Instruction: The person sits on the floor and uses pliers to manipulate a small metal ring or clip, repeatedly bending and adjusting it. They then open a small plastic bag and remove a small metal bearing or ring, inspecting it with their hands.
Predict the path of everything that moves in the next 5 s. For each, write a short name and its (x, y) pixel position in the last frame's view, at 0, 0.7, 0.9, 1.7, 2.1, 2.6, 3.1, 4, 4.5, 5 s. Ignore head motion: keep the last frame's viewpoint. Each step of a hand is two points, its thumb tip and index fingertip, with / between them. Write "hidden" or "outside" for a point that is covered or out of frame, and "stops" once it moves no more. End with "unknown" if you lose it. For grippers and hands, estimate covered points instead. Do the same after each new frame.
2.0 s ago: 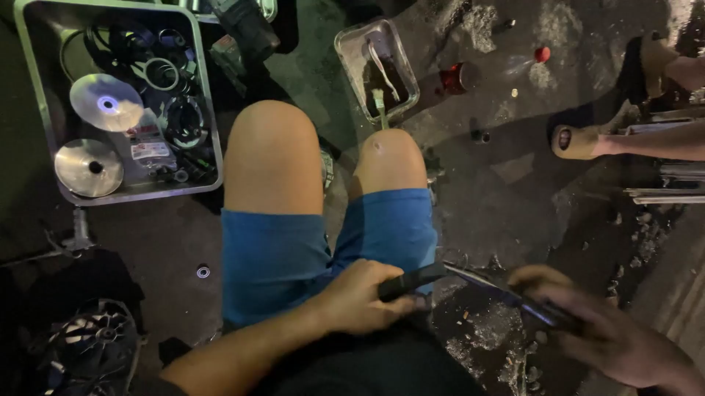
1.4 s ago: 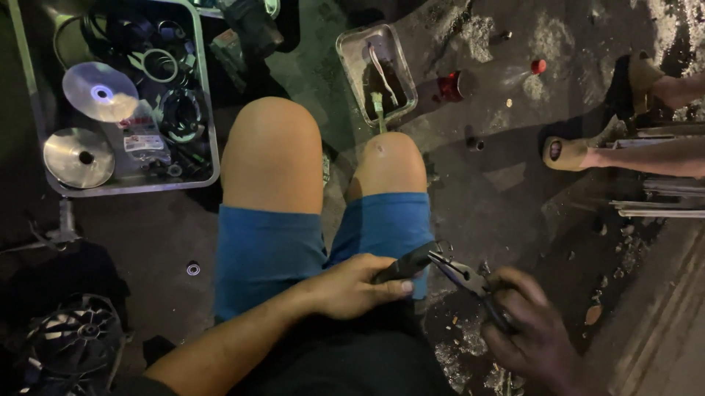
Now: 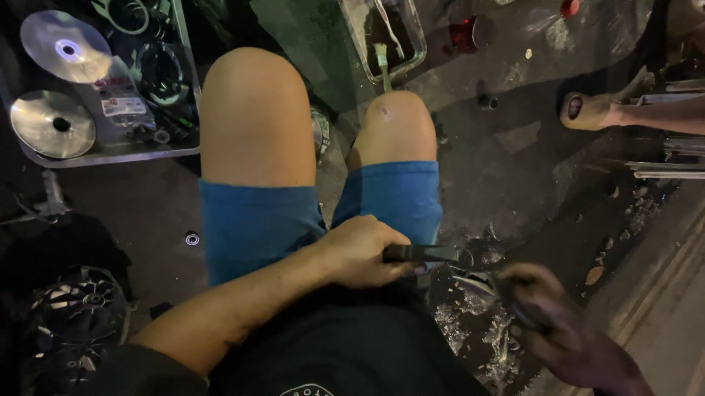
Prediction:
green-handled combination pliers: (408, 253) (410, 265) (412, 262) (409, 247) (410, 248) (413, 255) (408, 255) (401, 225) (377, 175) (378, 181)
long needle-nose pliers: (504, 293) (493, 306) (489, 305) (481, 274) (485, 278) (487, 290) (481, 289) (495, 266) (435, 219) (420, 208)
small metal ring clip: (464, 259) (463, 273) (463, 271) (463, 240) (466, 240) (465, 252) (457, 252) (423, 181) (400, 135) (401, 137)
left hand: (423, 269)/(383, 271) (410, 277)/(389, 277) (407, 276)/(391, 278) (426, 265)/(399, 272) (423, 264)/(397, 270) (423, 270)/(394, 276) (417, 270)/(389, 276) (413, 233)/(397, 245) (389, 184)/(378, 194) (386, 189)/(379, 202)
right hand: (514, 329)/(496, 302) (493, 330)/(486, 303) (484, 331)/(485, 307) (469, 289)/(480, 268) (477, 294)/(489, 273) (475, 304)/(484, 294) (474, 311)/(476, 299) (508, 324)/(506, 289) (422, 270)/(425, 248) (408, 261)/(411, 243)

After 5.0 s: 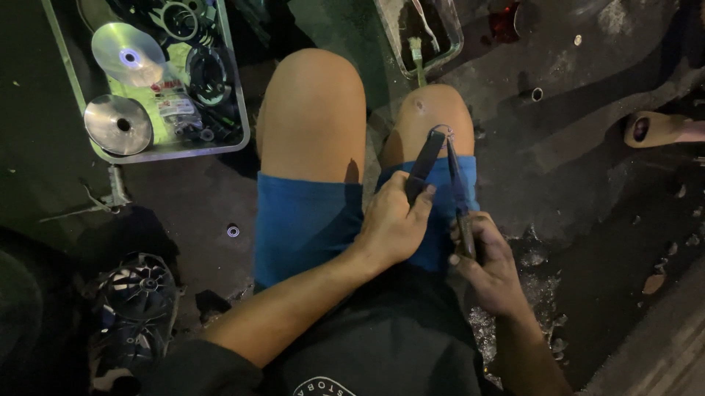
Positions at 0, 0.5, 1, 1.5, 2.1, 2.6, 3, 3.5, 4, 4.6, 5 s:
green-handled combination pliers: (419, 176) (414, 175) (404, 173) (390, 168) (389, 172) (391, 177) (402, 180) (411, 182) stops
long needle-nose pliers: (462, 204) (460, 200) (454, 198) (443, 186) (448, 97) (453, 78) (470, 89) (485, 110) (486, 113) (501, 129) (506, 129)
small metal ring clip: (443, 131) (439, 132) (422, 131) (397, 124) (389, 129) (408, 135) (431, 144) (439, 148) stops
left hand: (427, 183)/(419, 197) (423, 185)/(416, 198) (412, 181)/(407, 193) (408, 175)/(400, 182) (412, 176)/(409, 175) (399, 191)/(409, 181) (409, 201)/(412, 186) (415, 199)/(416, 188) (414, 206)/(418, 185) (415, 202)/(418, 178) (415, 203)/(421, 186)
right hand: (448, 258)/(451, 239) (450, 251)/(454, 239) (456, 238)/(455, 237) (450, 242)/(452, 229) (403, 151)/(405, 147) (424, 142)/(423, 133) (448, 146)/(445, 143) (457, 161)/(454, 149) (449, 155)/(449, 150) (449, 152)/(450, 154) (453, 155)/(457, 157)

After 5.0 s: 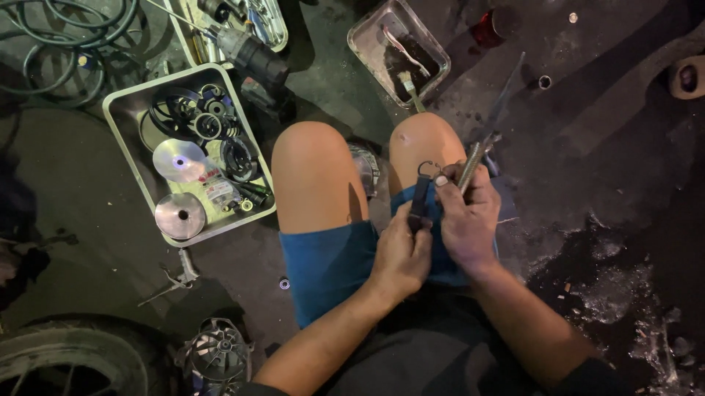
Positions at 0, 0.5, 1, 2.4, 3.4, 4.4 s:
green-handled combination pliers: (418, 210) (419, 212) (426, 214) (451, 224) (440, 207) (437, 199)
long needle-nose pliers: (481, 141) (480, 136) (523, 173) (531, 212) (502, 189) (491, 183)
small metal ring clip: (427, 169) (428, 173) (441, 172) (482, 185) (458, 175) (453, 167)
left hand: (423, 226)/(426, 209) (425, 231)/(425, 208) (426, 229)/(433, 234) (446, 247)/(463, 255) (445, 200)/(448, 242) (443, 188)/(447, 232)
right hand: (440, 176)/(445, 177) (443, 181)/(445, 176) (495, 233)/(504, 221) (554, 245)/(549, 240) (501, 191)/(504, 194) (482, 192)/(493, 190)

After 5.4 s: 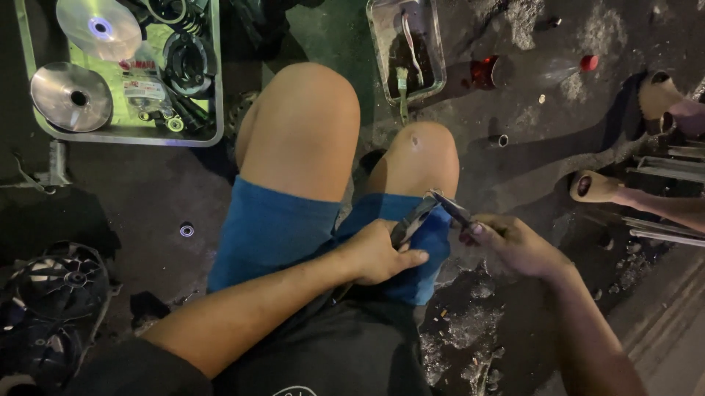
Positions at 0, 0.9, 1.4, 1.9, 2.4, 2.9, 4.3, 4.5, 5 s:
green-handled combination pliers: (404, 229) (405, 227) (413, 248) (417, 257) (411, 244) (420, 266) (420, 279) (418, 276) (441, 275)
long needle-nose pliers: (460, 216) (455, 210) (488, 226) (487, 246) (476, 233) (510, 246) (515, 268) (512, 264) (533, 254)
small metal ring clip: (434, 194) (431, 191) (451, 216) (454, 229) (443, 214) (462, 243) (454, 263) (452, 261) (492, 251)
left hand: (423, 253)/(402, 257) (409, 258)/(404, 261) (394, 270)/(427, 268) (424, 289)/(406, 286) (409, 280)/(403, 276) (410, 285)/(423, 290) (401, 298)/(404, 311) (403, 297)/(410, 307) (435, 293)/(441, 249)
right hand: (474, 217)/(464, 243) (463, 211)/(456, 230) (489, 235)/(479, 240) (486, 262)/(484, 251) (476, 247)/(472, 234) (515, 247)/(523, 214) (525, 250)/(539, 240) (529, 255)/(540, 239) (554, 259)/(554, 213)

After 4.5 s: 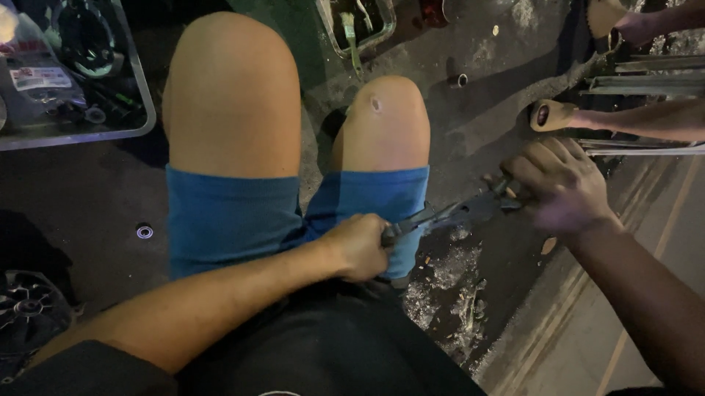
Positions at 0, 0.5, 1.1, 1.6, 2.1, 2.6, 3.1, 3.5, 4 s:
green-handled combination pliers: (398, 230) (420, 225) (371, 162) (368, 157) (374, 162) (381, 164) (390, 206) (388, 209) (384, 202)
long needle-nose pliers: (487, 201) (506, 187) (440, 160) (445, 158) (417, 184) (424, 188) (487, 125) (478, 126) (478, 142)
small metal ring clip: (428, 209) (467, 191) (399, 115) (393, 108) (398, 119) (405, 121) (422, 163) (417, 171) (413, 172)
left hand: (386, 254)/(395, 262) (417, 244)/(416, 199) (377, 186)/(351, 159) (381, 190)/(349, 151) (376, 194)/(359, 166) (382, 195)/(370, 166) (395, 233)/(389, 195) (388, 240)/(389, 194) (379, 242)/(380, 197)
right hand: (502, 188)/(510, 171) (526, 188)/(522, 142) (426, 187)/(448, 171) (435, 159)/(432, 167) (407, 247)/(422, 221) (411, 246)/(421, 229) (451, 167)/(442, 163) (434, 173)/(434, 170) (424, 180)/(427, 172)

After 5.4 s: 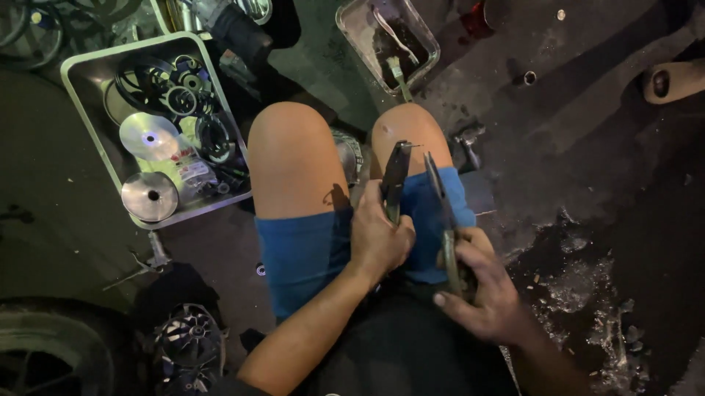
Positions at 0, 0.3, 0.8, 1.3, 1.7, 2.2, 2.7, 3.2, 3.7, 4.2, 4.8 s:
green-handled combination pliers: (392, 185) (399, 186) (400, 179) (415, 184) (417, 187) (411, 198) (407, 191) (402, 174) (404, 161) (405, 160) (397, 166)
long needle-nose pliers: (447, 218) (438, 204) (435, 192) (451, 181) (459, 187) (473, 195) (455, 199) (434, 191) (436, 186) (438, 159) (427, 164)
small metal ring clip: (410, 145) (420, 150) (422, 144) (430, 132) (432, 132) (430, 151) (414, 143) (423, 133) (424, 120) (413, 111) (404, 119)
left hand: (398, 217)/(394, 200) (403, 218)/(395, 195) (411, 209)/(394, 186) (424, 227)/(418, 198) (423, 223)/(423, 208) (414, 236)/(417, 224) (414, 225)/(411, 213) (411, 203)/(393, 186) (416, 192)/(398, 175) (416, 191)/(405, 181) (412, 197)/(404, 175)
right hand: (437, 297)/(442, 255) (428, 276)/(432, 233) (431, 251)/(436, 228) (444, 223)/(457, 209) (460, 214)/(469, 208) (486, 212)/(485, 203) (454, 244)/(467, 216) (421, 243)/(428, 220) (431, 224)/(440, 203) (427, 219)/(441, 192) (420, 215)/(435, 213)

